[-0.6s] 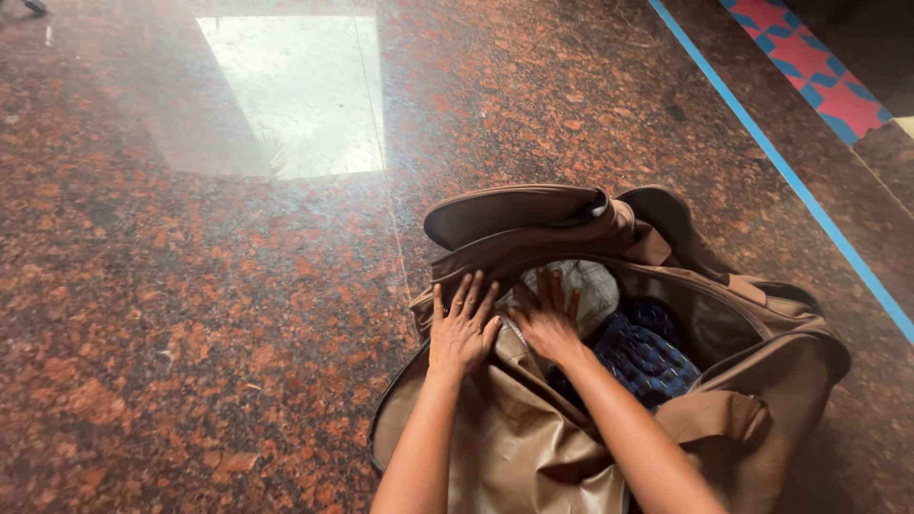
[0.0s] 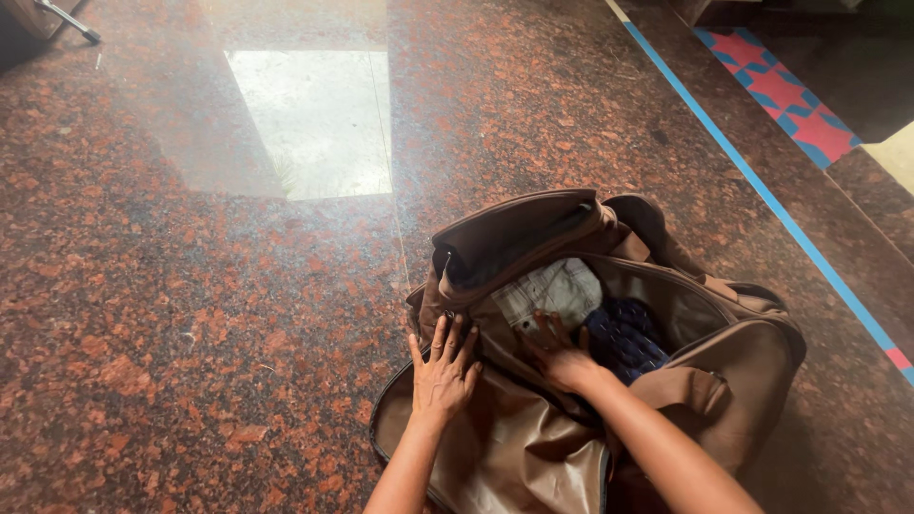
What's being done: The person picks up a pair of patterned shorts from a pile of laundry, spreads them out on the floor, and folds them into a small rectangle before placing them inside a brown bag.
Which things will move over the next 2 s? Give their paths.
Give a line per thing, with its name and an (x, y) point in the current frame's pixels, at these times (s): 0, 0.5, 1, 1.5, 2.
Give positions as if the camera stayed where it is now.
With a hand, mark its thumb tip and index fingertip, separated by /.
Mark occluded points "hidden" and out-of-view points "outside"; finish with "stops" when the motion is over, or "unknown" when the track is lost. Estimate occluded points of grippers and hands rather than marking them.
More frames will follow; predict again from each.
folded light grey shorts: (550, 297) (550, 294) (549, 303) (574, 338) hidden
left hand: (478, 365)/(472, 328) (420, 410)/(433, 372) (414, 433)/(413, 395) outside/(259, 478) outside
right hand: (533, 366)/(521, 332) (542, 354)/(546, 331) (540, 358)/(540, 322) (490, 390)/(470, 357) outside

